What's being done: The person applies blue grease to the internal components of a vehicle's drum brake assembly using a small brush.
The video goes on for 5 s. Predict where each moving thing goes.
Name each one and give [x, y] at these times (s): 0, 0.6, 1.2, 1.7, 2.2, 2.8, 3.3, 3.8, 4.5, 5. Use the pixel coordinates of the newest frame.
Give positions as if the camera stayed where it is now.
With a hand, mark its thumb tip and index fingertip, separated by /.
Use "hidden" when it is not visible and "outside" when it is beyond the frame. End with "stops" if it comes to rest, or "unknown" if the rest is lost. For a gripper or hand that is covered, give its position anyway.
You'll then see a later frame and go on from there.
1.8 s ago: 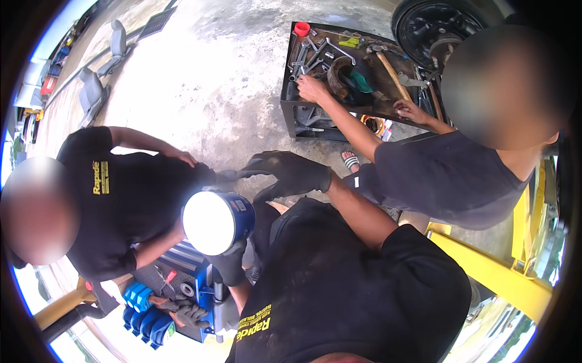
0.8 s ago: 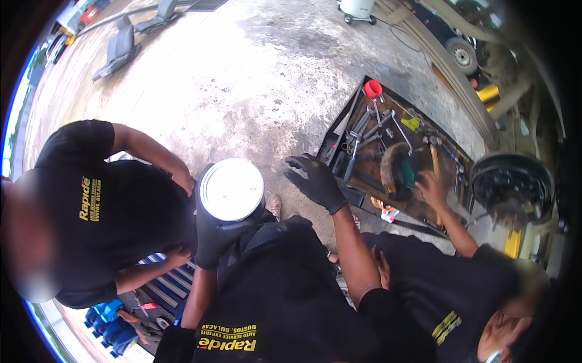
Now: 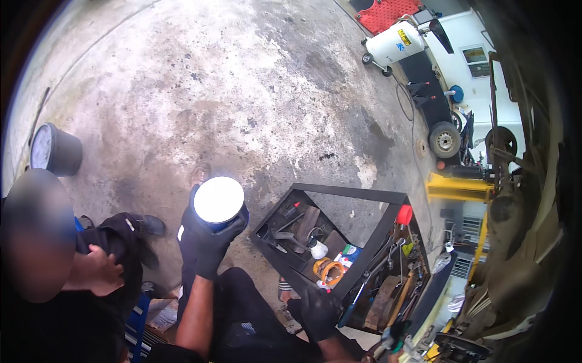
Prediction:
blue grease can: [220, 207] [165, 149] [150, 76] outside outside outside outside outside outside [432, 4]
white round can lid: [218, 200] [159, 145] [145, 74] outside outside outside outside outside outside [433, 5]
left hand: [243, 221]/[201, 189] [177, 157]/[145, 145] [166, 77]/[136, 75] outside outside outside outside outside outside [431, 3]/[432, 11]
right hand: [305, 292]/[310, 294] [315, 245]/[319, 244] [305, 143]/[307, 150] [290, 60]/[291, 67] [307, 2]/[305, 10] [347, 8]/[344, 13] outside outside outside outside/[440, 7]

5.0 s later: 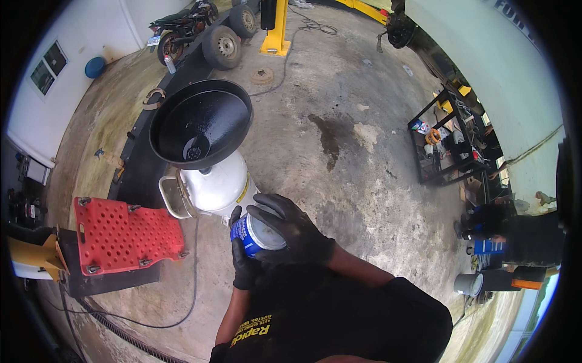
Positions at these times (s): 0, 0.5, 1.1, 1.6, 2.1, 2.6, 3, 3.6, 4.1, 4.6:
blue grease can: [253, 234] [287, 146] [297, 58] [260, 38] [251, 25] [233, 12] [206, 20] [187, 24] [177, 23] [180, 24]
white round can lid: [266, 230] [296, 152] [310, 58] [268, 36] [257, 23] [235, 7] [206, 18] [186, 23] [177, 24] [181, 25]
left hand: [232, 238]/[240, 209] [265, 148]/[277, 144] [289, 60]/[291, 67] [250, 40]/[250, 48] [241, 30]/[243, 38] [234, 12]/[222, 18] [215, 22]/[198, 23] [195, 25]/[180, 28] [184, 23]/[170, 28] [189, 23]/[176, 29]
right hand: [258, 256]/[252, 208] [284, 158]/[285, 124] [304, 62]/[303, 52] [265, 38]/[259, 29] [254, 24]/[249, 18] [236, 13]/[228, 9] [209, 21]/[198, 18] [190, 25]/[179, 25] [181, 23]/[169, 26] [184, 23]/[175, 28]

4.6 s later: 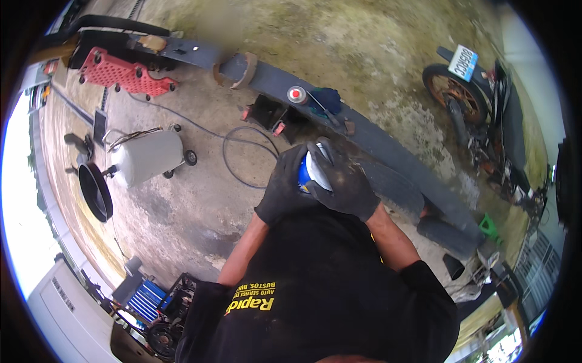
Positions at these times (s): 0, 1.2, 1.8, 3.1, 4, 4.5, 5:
blue grease can: [308, 172] [355, 141] [372, 138] stops
white round can lid: [318, 169] [383, 150] [389, 150] stops
gray-brown sandpaper piece: [348, 126] hidden hidden [327, 171] [278, 186] [300, 188] [276, 194]
left hand: [323, 194]/[309, 148] [350, 157]/[353, 127] [353, 148]/[353, 123] [324, 168]/[330, 149] [263, 179]/[273, 156] [286, 183]/[284, 153] [258, 194]/[255, 178]
right hand: [311, 184]/[313, 147] [389, 154]/[395, 155] [376, 172]/[385, 169] [336, 179]/[344, 163] [283, 189]/[287, 170] [300, 180]/[305, 161] [290, 178]/[284, 157]

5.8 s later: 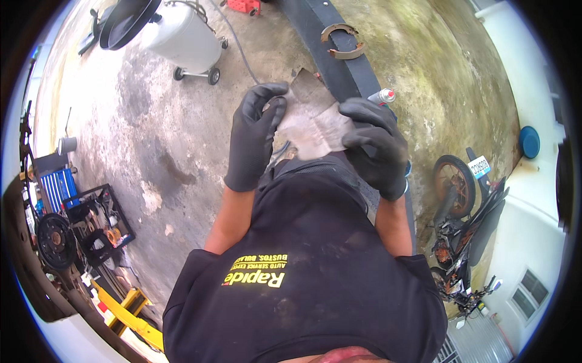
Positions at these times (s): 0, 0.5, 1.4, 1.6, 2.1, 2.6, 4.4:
gray-brown sandpaper piece: [312, 116] [268, 119] [266, 141] [273, 145] [275, 152] [283, 148] [326, 166]
left hand: [280, 100]/[283, 88] [250, 122]/[244, 94] [252, 133]/[247, 122] [262, 138]/[262, 131] [259, 144]/[264, 138] [268, 152]/[272, 139] [326, 141]/[320, 140]
right hand: [343, 143]/[344, 135] [288, 134]/[279, 102] [271, 137]/[275, 123] [276, 141]/[280, 131] [281, 141]/[281, 134] [288, 153]/[281, 139] [341, 165]/[350, 156]

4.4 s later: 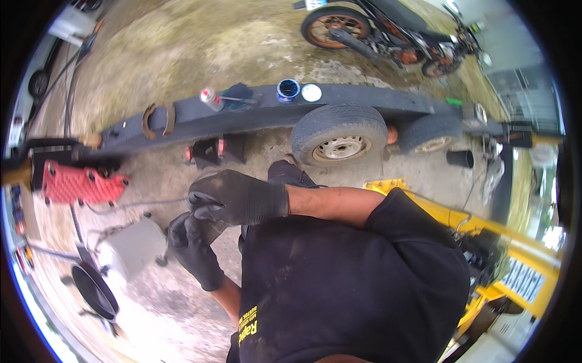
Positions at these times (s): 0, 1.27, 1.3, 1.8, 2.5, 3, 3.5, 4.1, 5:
gray-brown sandpaper piece: [207, 222] [417, 210] [424, 224] [417, 273] [382, 224] [356, 165] [298, 120] [268, 110] [261, 110]
gray-brown sandpaper piece: hidden [291, 55] [282, 52] [352, 114] [367, 143] [317, 138] [257, 131] [261, 116] [268, 96]
left hand: [188, 217]/[192, 216] [299, 56]/[305, 61] [290, 45]/[295, 49] [363, 128]/[363, 123] [364, 142]/[368, 132] [310, 141]/[311, 138] [255, 140]/[256, 135] [249, 113]/[243, 97] [259, 115]/[258, 112]
right hand: [202, 217]/[199, 203] [432, 212]/[428, 207] [442, 227]/[435, 220] [417, 276]/[420, 276] [387, 229]/[387, 223] [360, 164]/[361, 161] [302, 116]/[300, 116] [271, 109]/[272, 109] [265, 111]/[267, 108]

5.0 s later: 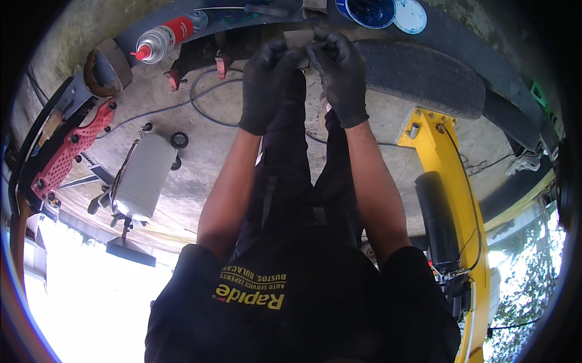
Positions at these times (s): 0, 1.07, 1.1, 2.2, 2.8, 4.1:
gray-brown sandpaper piece: [299, 41] [384, 222] [389, 238] outside [424, 298] [409, 152]
left hand: [295, 55]/[291, 42] [346, 202]/[365, 193] [349, 216]/[370, 209] outside [416, 299]/[420, 299] [338, 16]/outside
right hand: [309, 48]/[314, 36] [372, 238]/[393, 218] [374, 250]/[402, 241] outside [425, 298]/[430, 296] [411, 165]/[412, 160]

